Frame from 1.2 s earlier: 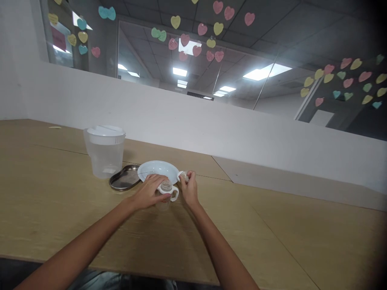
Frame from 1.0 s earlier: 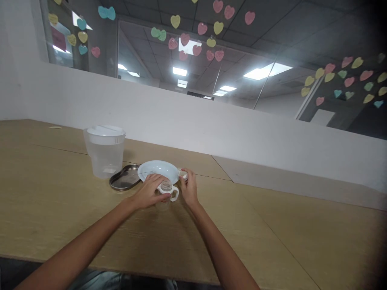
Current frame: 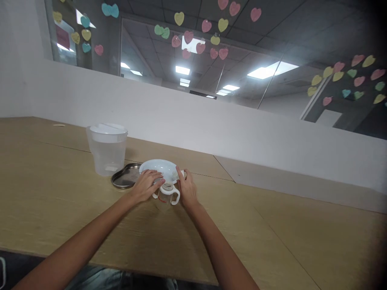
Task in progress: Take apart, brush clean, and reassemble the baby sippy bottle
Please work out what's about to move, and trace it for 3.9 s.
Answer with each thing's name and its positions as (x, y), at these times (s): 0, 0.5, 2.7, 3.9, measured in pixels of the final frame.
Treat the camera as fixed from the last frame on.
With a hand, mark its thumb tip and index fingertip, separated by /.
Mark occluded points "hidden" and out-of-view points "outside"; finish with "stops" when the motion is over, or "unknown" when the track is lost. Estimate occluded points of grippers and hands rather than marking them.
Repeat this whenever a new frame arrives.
clear plastic water pitcher: (108, 150) (108, 150) (130, 144) (132, 143)
white bottle screw ring: (183, 173) (184, 175) (187, 183) (187, 183)
left hand: (164, 180)/(166, 178) (152, 167)/(154, 171) (120, 130)/(118, 128) (121, 124)/(121, 127)
right hand: (181, 180)/(176, 167) (186, 176)/(184, 171) (190, 183)/(190, 183) (190, 183)/(190, 183)

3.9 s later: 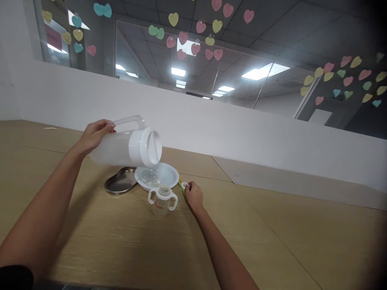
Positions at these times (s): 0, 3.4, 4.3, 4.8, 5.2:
clear plastic water pitcher: (126, 146) (100, 153) stops
left hand: (114, 126)/(114, 129) (60, 141)/(64, 135) (157, 181)/(160, 183) (154, 182)/(154, 183) (150, 173)/(151, 175)

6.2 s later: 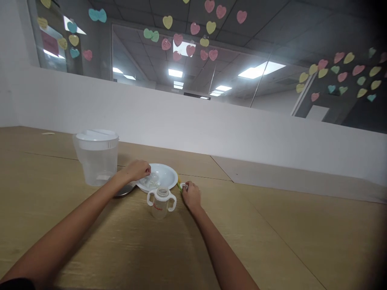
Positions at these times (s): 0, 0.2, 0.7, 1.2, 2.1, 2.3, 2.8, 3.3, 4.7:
yellow sponge brush with green handle: (180, 185) (180, 185) (179, 183) (180, 182) (182, 174) (182, 173) (182, 173) (178, 163) (179, 162)
clear nipple with weighted straw: (149, 180) (149, 179) (151, 180) (150, 178) (151, 178) (151, 177) (153, 174) (160, 157) (160, 156)
left hand: (148, 172)/(149, 175) (146, 173)/(147, 175) (148, 177)/(150, 180) (148, 172)/(149, 175) (142, 182)/(148, 183) (143, 183)/(149, 180) (151, 177)/(156, 176) (160, 158)/(165, 158) (156, 157)/(157, 157)
right hand: (185, 186)/(186, 185) (186, 185)/(187, 185) (181, 186)/(183, 191) (181, 190)/(183, 192) (184, 183)/(185, 189) (184, 183)/(185, 189) (184, 183)/(185, 189) (183, 177)/(180, 179) (184, 178)/(182, 180)

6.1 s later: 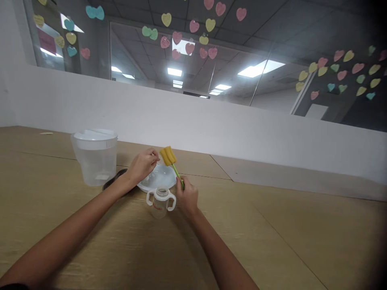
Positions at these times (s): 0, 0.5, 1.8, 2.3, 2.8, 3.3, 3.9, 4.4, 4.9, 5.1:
yellow sponge brush with green handle: (172, 164) (171, 164) (168, 167) (168, 167) (169, 166) (167, 167) stops
clear nipple with weighted straw: (159, 159) (157, 159) (123, 169) (125, 172) (124, 175) (122, 180) stops
small clear silicone spout: (147, 178) (147, 178) (147, 178) (147, 178) (149, 176) (151, 154) (143, 154) (126, 177) (127, 184) (127, 184)
left hand: (155, 160)/(159, 163) (154, 157)/(156, 158) (126, 164)/(122, 167) (130, 164)/(128, 166) (147, 181)/(148, 179) (151, 152)/(151, 152) (140, 155)/(140, 153) (124, 169)/(126, 168) (124, 180)/(122, 179) (127, 173)/(131, 170)

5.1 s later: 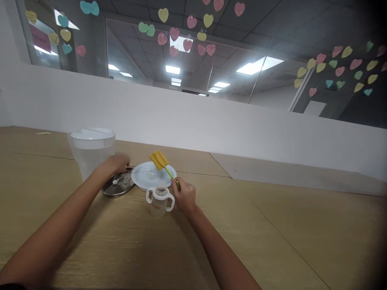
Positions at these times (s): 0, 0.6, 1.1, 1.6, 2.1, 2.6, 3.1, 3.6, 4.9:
yellow sponge brush with green handle: (164, 167) (164, 167) (174, 163) (167, 165) (168, 167) (166, 168) (166, 168) (171, 176) (176, 189)
clear dome bottle cap: (152, 174) (152, 173) (155, 151) (155, 151) (154, 150) (152, 149) (159, 158) (170, 170) (178, 189)
left hand: (126, 172)/(129, 169) (154, 181)/(153, 173) (151, 150)/(150, 147) (150, 143)/(154, 147) (149, 140)/(154, 147) (146, 139)/(154, 146) (156, 147)/(159, 158) (163, 165)/(172, 157) (176, 203)/(190, 187)

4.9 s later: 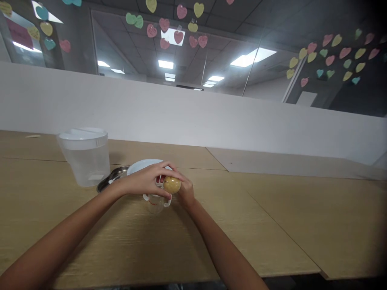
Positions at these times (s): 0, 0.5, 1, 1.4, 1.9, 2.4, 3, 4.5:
yellow sponge brush with green handle: (172, 184) (166, 169) stops
clear dome bottle cap: (171, 184) (159, 163) (121, 155) (111, 172) (113, 182) (112, 181) (113, 182) (115, 184)
left hand: (172, 198)/(185, 181) (163, 167)/(160, 158) (125, 157)/(126, 150) (110, 177)/(115, 169) (119, 184)/(110, 180) (116, 185)/(110, 178) (119, 183)/(113, 178) (128, 182)/(127, 169)

